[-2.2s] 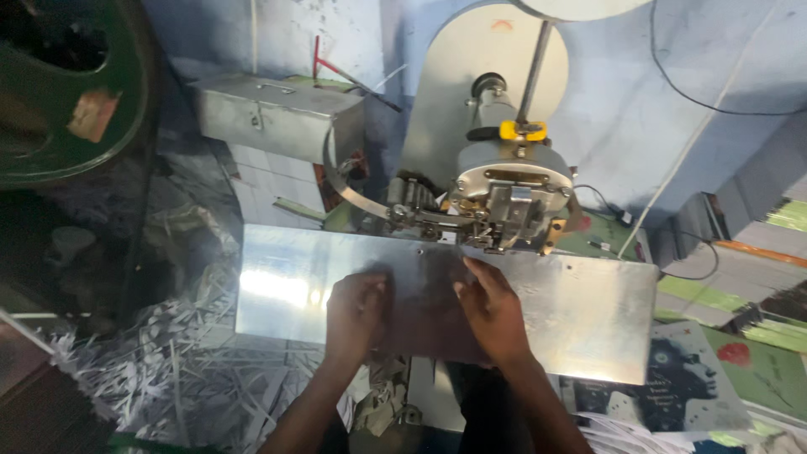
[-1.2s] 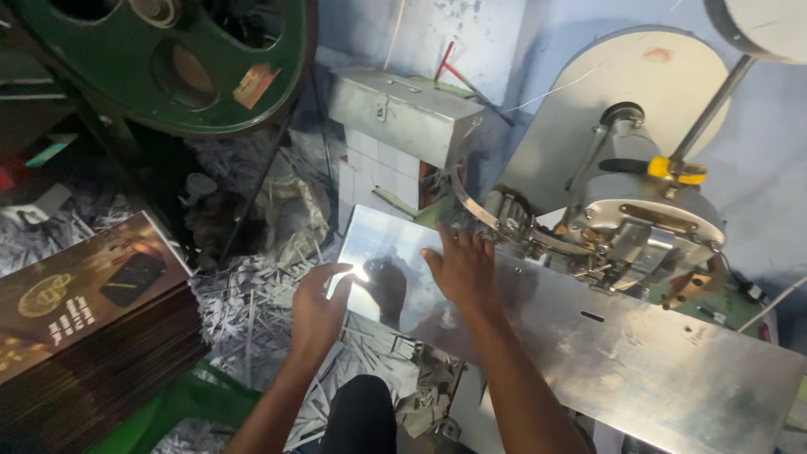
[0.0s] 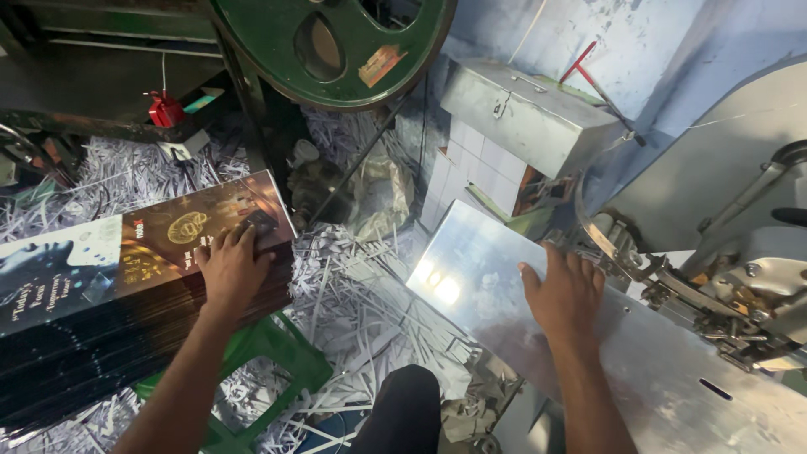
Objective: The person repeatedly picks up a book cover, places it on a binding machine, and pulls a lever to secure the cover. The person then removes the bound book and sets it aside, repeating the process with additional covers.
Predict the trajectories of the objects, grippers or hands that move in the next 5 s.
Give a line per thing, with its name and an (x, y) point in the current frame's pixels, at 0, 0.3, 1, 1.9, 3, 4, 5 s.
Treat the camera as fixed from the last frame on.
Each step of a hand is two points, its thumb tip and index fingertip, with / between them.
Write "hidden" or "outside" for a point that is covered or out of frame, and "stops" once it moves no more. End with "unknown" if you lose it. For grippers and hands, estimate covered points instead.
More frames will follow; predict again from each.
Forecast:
long blue and brown printed booklet: (122, 256) (139, 255) (191, 266) (236, 269) (242, 262) (348, 261) (356, 215)
left hand: (269, 257)/(251, 227) (264, 266)/(267, 242) (318, 303)/(323, 277) (340, 243)/(340, 225) (345, 217)/(341, 209) (292, 173)/(261, 176) (155, 167)/(163, 155)
right hand: (523, 268)/(546, 245) (523, 267)/(546, 245) (417, 260)/(422, 238) (399, 287)/(398, 269) (408, 290)/(401, 291) (526, 329)/(512, 322) (558, 275)/(544, 261)

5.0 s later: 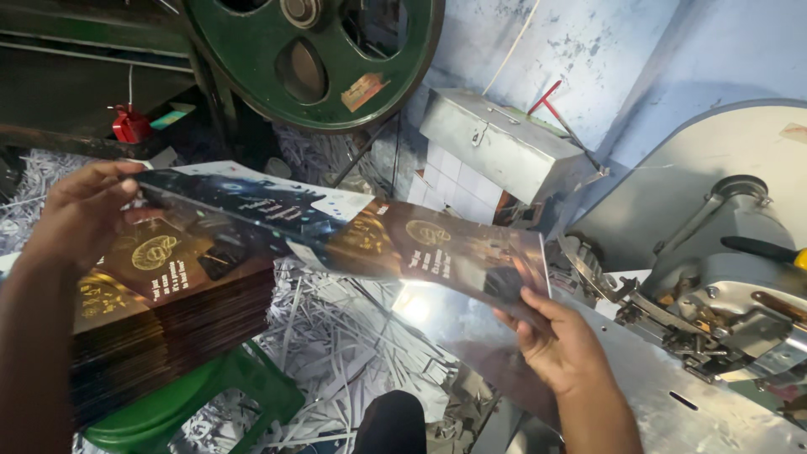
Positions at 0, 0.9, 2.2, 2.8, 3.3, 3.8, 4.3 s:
long blue and brown printed booklet: (340, 237) (351, 238) (386, 246) (418, 287) (468, 325) (501, 337) (511, 341)
left hand: (130, 183)/(139, 172) (199, 95)/(205, 88) (287, 124)/(293, 119) (340, 172)/(344, 170) (381, 200)/(386, 197) (406, 212)/(410, 208) (413, 213)/(417, 209)
right hand: (531, 295)/(517, 281) (562, 319)/(540, 320) (547, 312)/(541, 312) (574, 342)/(587, 362) (645, 397)/(675, 422) (695, 426)/(743, 396) (710, 432)/(738, 397)

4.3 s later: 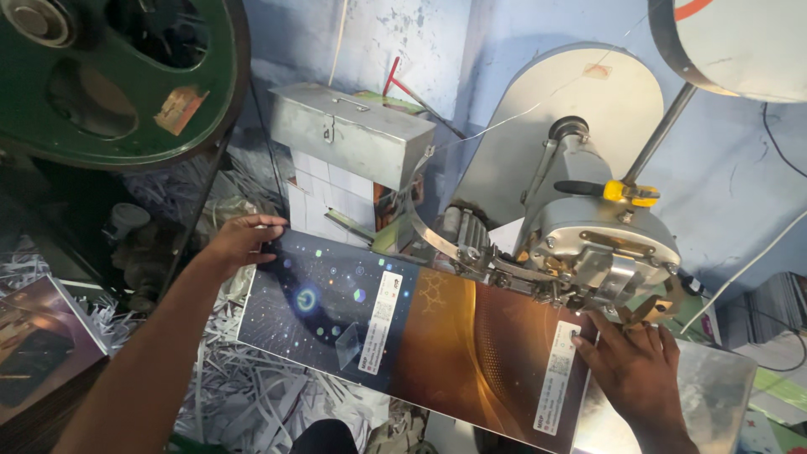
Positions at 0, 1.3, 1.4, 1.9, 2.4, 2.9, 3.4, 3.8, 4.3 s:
long blue and brown printed booklet: (406, 330) (440, 345) (442, 347) (452, 347) (465, 349) (494, 355) (516, 364) (521, 368) (532, 370)
left hand: (278, 230)/(283, 225) (311, 243)/(309, 233) (313, 243)/(312, 234) (321, 247)/(320, 238) (329, 250)/(316, 231) (350, 274)/(353, 257) (370, 283)/(375, 266) (372, 286)/(377, 268) (397, 306)/(388, 279)
right hand: (581, 351)/(594, 312) (627, 363)/(633, 328) (629, 363)/(640, 326) (643, 365)/(645, 330) (652, 366)/(666, 325) (591, 343)/(602, 313) (601, 349)/(620, 320) (605, 351)/(625, 322) (602, 347)/(627, 323)

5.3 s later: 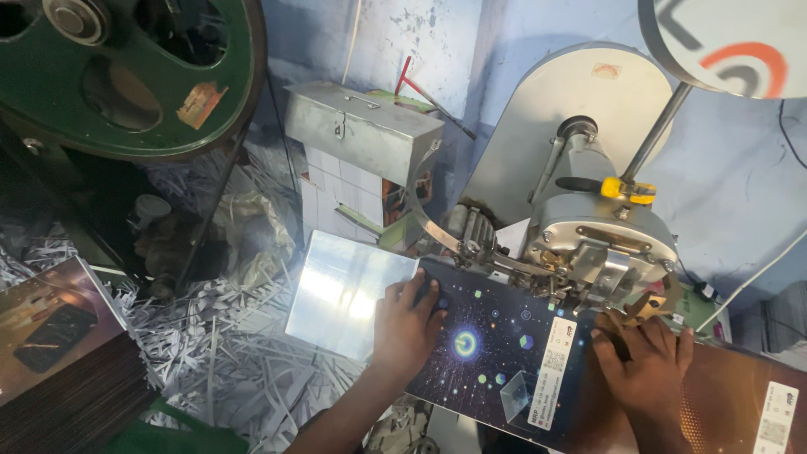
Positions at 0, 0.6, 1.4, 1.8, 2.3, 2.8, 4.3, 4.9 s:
long blue and brown printed booklet: (584, 378) (593, 379) (633, 394) (646, 397) (652, 393) (665, 396) (732, 415) (733, 426)
left hand: (442, 316)/(434, 283) (440, 334)/(441, 297) (482, 349)/(481, 313) (491, 350)/(491, 316) (495, 351)/(494, 315) (504, 354)/(504, 318) (545, 386)/(554, 345) (545, 386)/(554, 344)
right hand: (596, 342)/(609, 317) (599, 340)/(618, 322) (592, 343)/(609, 312) (603, 343)/(622, 320) (607, 343)/(626, 319) (619, 343)/(637, 316) (594, 359)/(613, 318) (604, 362)/(618, 324)

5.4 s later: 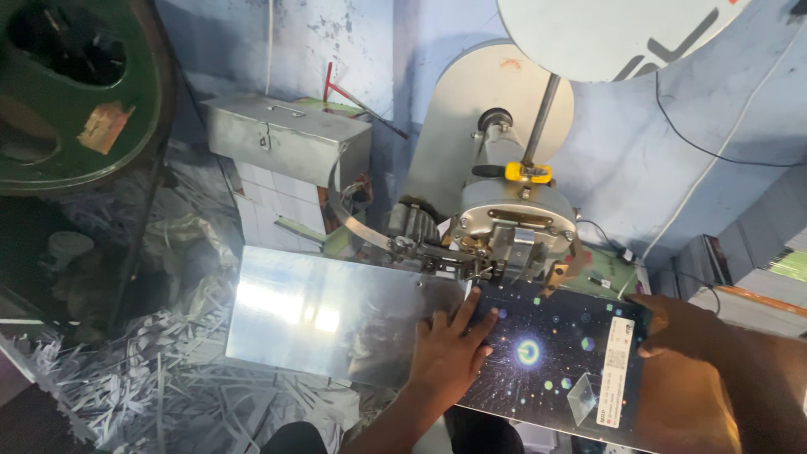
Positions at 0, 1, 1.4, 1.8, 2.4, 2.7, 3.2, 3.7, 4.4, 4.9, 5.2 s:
long blue and brown printed booklet: (646, 375) outside outside outside hidden hidden hidden hidden hidden hidden hidden
left hand: (487, 350)/(494, 313) (497, 363)/(486, 309) (498, 364)/(487, 310) (497, 365)/(487, 310) (497, 365)/(487, 310) (496, 365)/(486, 310) (493, 368)/(485, 310) (488, 367)/(483, 311) (388, 333)/(382, 301) (295, 337)/(286, 308) (241, 341)/(229, 314)
right hand: (640, 354)/(631, 297) outside outside outside (703, 440)/(755, 433) (713, 401)/(767, 392) (641, 334)/(669, 304) (562, 327)/(580, 296) (472, 316)/(474, 292) (387, 309)/(374, 285) (352, 279)/(343, 249)

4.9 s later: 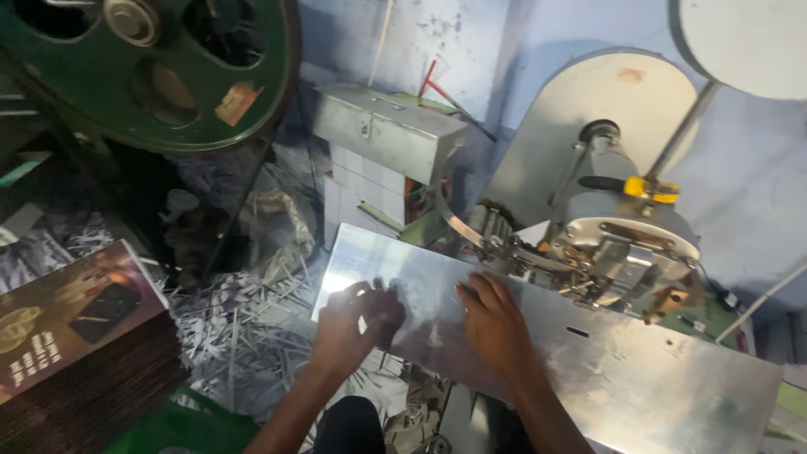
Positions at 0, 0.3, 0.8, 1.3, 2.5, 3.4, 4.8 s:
long blue and brown printed booklet: (63, 322) (63, 322) (63, 322) outside outside (29, 346) outside
left hand: (380, 319)/(376, 290) (333, 312)/(327, 286) (227, 313)/(211, 287) (158, 324)/(128, 290) (229, 371)/(234, 337) (219, 282)/(209, 272) (212, 272)/(203, 272)
right hand: (470, 311)/(461, 285) (439, 276)/(436, 246) (429, 266)/(436, 246) (427, 267)/(436, 247) (285, 308)/(297, 303) (308, 334)/(310, 311) (338, 353)/(330, 352)

